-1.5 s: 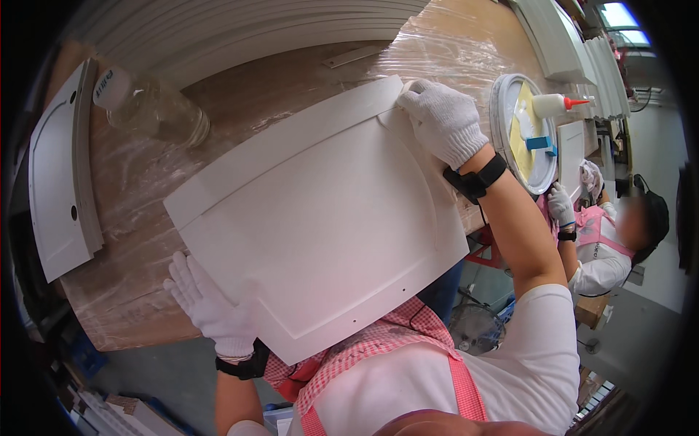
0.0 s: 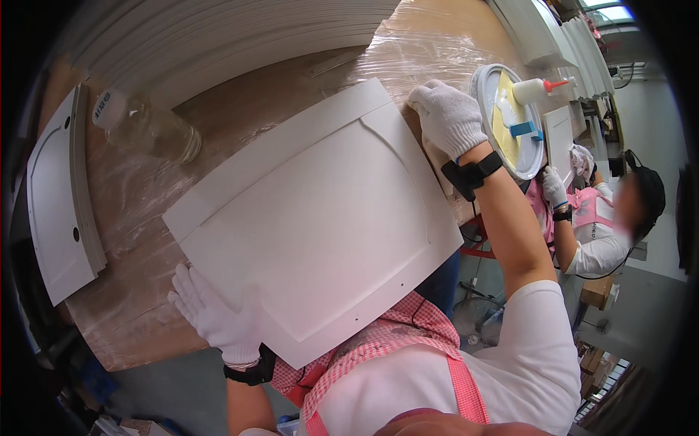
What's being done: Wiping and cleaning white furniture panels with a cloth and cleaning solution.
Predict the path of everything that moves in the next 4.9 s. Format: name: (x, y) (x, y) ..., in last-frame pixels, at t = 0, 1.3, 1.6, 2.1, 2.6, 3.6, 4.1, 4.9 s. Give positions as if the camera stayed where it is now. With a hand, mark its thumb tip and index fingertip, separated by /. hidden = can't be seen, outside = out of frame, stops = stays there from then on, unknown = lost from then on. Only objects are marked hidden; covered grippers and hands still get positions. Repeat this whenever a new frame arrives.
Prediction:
cream cloth: (433, 153) (443, 151) (442, 146) (453, 130) (421, 113) (449, 113) stops
small metal scraper blade: (335, 63) (335, 63) (335, 63) (335, 63) (335, 63) (391, 88) (399, 117) (381, 109)
right hand: (415, 109)/(410, 105) (353, 130)/(343, 126) (355, 132)/(341, 127) (377, 116)/(361, 113) (411, 82)/(410, 79) (402, 94)/(390, 90) (406, 129)/(402, 118) (389, 116)/(389, 108)

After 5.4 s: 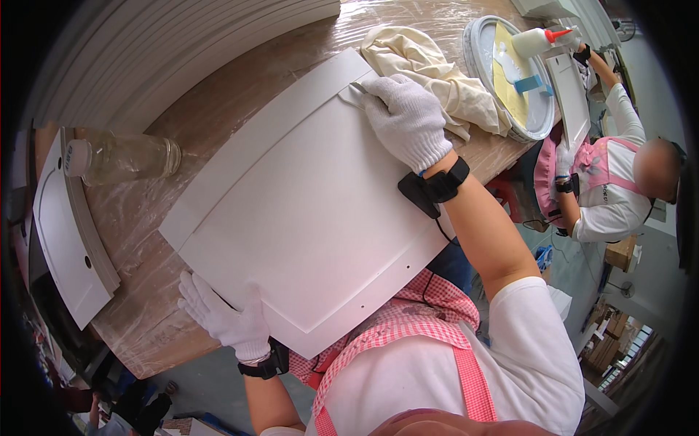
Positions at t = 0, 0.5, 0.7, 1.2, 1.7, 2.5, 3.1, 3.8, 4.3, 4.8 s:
white cabinet door panel: (307, 202) (307, 202) (307, 202) (306, 203) (306, 202) (303, 203) (303, 209) (295, 227) (291, 233) (279, 238)
small metal scraper blade: (358, 87) (357, 90) (357, 90) (356, 90) (356, 89) (329, 104) (334, 103) (367, 70) hidden hidden
left hand: (247, 288)/(196, 272) (248, 286)/(197, 272) (249, 286)/(196, 272) (248, 286)/(196, 271) (247, 286)/(196, 272) (245, 285)/(197, 271) (253, 284)/(199, 271) (265, 262)/(206, 251) (254, 257)/(201, 243) (259, 260)/(204, 244)
right hand: (366, 96)/(367, 91) (365, 96)/(368, 90) (366, 95)/(368, 88) (365, 95)/(366, 90) (365, 96)/(364, 89) (341, 111)/(333, 102) (344, 116)/(339, 106) (378, 76)/(373, 66) (306, 75)/(297, 65) (323, 44)/(323, 32)

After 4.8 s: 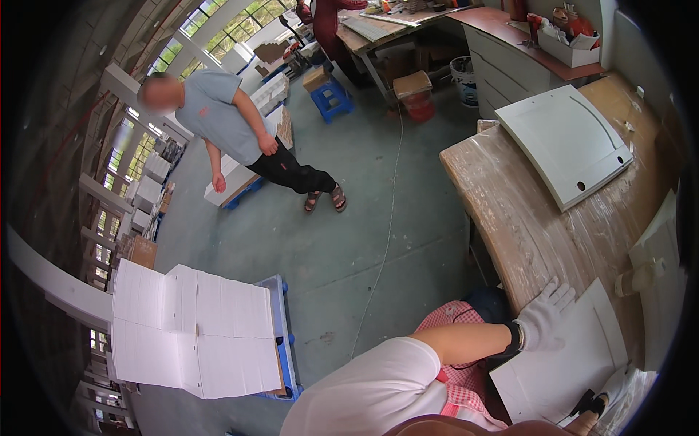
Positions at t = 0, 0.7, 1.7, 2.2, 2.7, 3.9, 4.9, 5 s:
white cabinet door panel: (570, 360) (571, 366) (569, 366) (567, 370) (572, 371) (573, 370) (567, 377) (566, 377)
small metal scraper blade: hidden hidden hidden hidden (587, 414) (581, 415) (543, 427) (541, 424)
left hand: (560, 343)/(571, 300) (563, 339)/(572, 295) (523, 366)/(545, 326) (512, 364)/(529, 335) (513, 364)/(529, 337) (506, 366)/(521, 338) (506, 334)/(512, 338) (507, 337)/(514, 341)
right hand: (628, 364)/(633, 362) (587, 403)/(603, 395) (585, 415)/(590, 408) (585, 415)/(588, 409) (582, 418)/(585, 412) (575, 420)/(579, 414) (538, 433)/(543, 432) (536, 430)/(540, 429)

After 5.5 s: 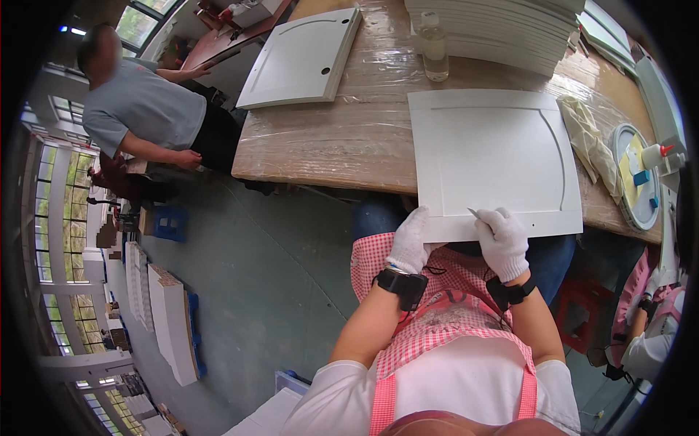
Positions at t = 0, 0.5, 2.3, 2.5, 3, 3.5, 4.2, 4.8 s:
small metal scraper blade: (474, 214) (515, 202) (551, 182) (549, 183) (547, 184) (548, 185) (557, 182) (569, 179)
right hand: (483, 222)/(483, 217) (521, 210)/(520, 205) (554, 191)/(554, 184) (552, 192)/(552, 185) (551, 192)/(551, 186) (552, 192)/(552, 187) (599, 198)/(597, 189) (577, 191)/(575, 186)

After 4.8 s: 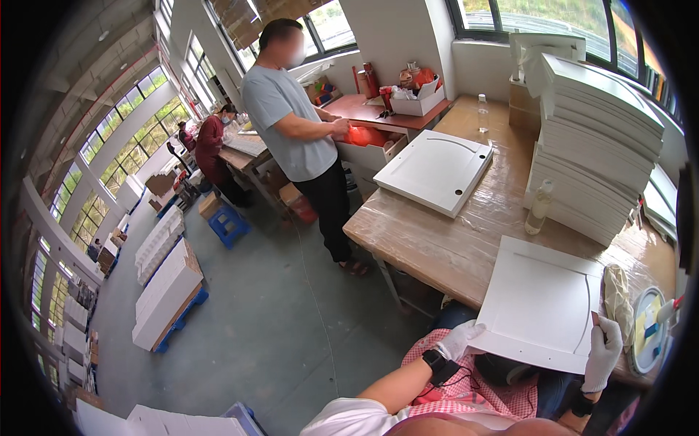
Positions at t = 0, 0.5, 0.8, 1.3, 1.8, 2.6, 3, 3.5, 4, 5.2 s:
white cabinet door panel: (541, 303) (534, 296) (530, 295) (539, 300) (543, 300) (532, 303) (530, 304) (526, 304) (529, 305) (552, 302)
cream cloth: (617, 294) (617, 294) (617, 294) (617, 294) (617, 294) (617, 294) (617, 294) (617, 282) (615, 316) (587, 348)
small metal scraper blade: (595, 319) (579, 280) (517, 250) hidden hidden (533, 350) (598, 348) (596, 275) stops
left hand: (484, 323)/(492, 323) (481, 332)/(492, 329) (479, 333)/(488, 331) (476, 330)/(485, 332) (462, 310)/(491, 322) (453, 305)/(455, 305) (449, 308)/(450, 307) (443, 304)/(444, 305) (448, 303)/(451, 302) (459, 310)/(459, 293)
right hand: (598, 328)/(598, 324) (583, 289)/(583, 283) (526, 252)/(525, 248) (503, 269)/(500, 265) (477, 364)/(476, 358) (542, 360)/(542, 355) (598, 352)/(600, 350) (608, 292)/(616, 281) (609, 330)/(614, 322) (584, 359)/(589, 351)

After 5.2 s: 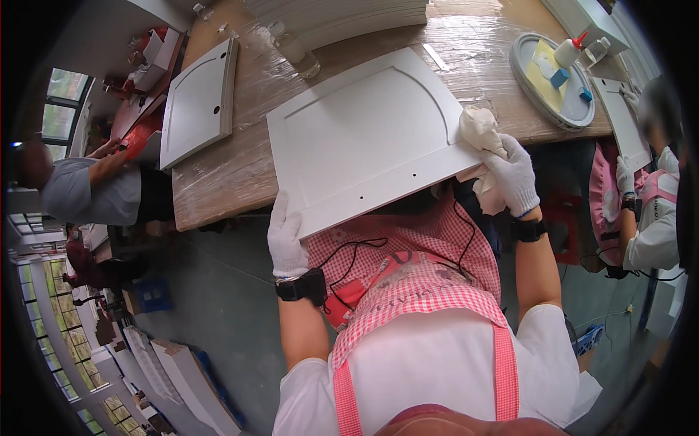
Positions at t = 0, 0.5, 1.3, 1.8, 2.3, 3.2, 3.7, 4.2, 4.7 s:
white cabinet door panel: (366, 136) (366, 39) outside (366, 46) (369, 132) (276, 189) stops
cream cloth: (481, 142) outside outside (488, 80) (529, 96) (443, 79) (407, 141) stops
left hand: (292, 211)/(285, 191) (169, 128)/(210, 132) (232, 57)/(200, 62) (272, 151)/(266, 134) (299, 173)/(296, 165) (315, 143)/(344, 137) (481, 201)/(505, 141) unknown
right hand: (488, 153)/(489, 139) outside outside (459, 49)/(456, 34) (524, 85)/(526, 73) (462, 104)/(461, 76) (531, 111)/(524, 138) (601, 126)/(572, 127) (547, 57)/(519, 81)

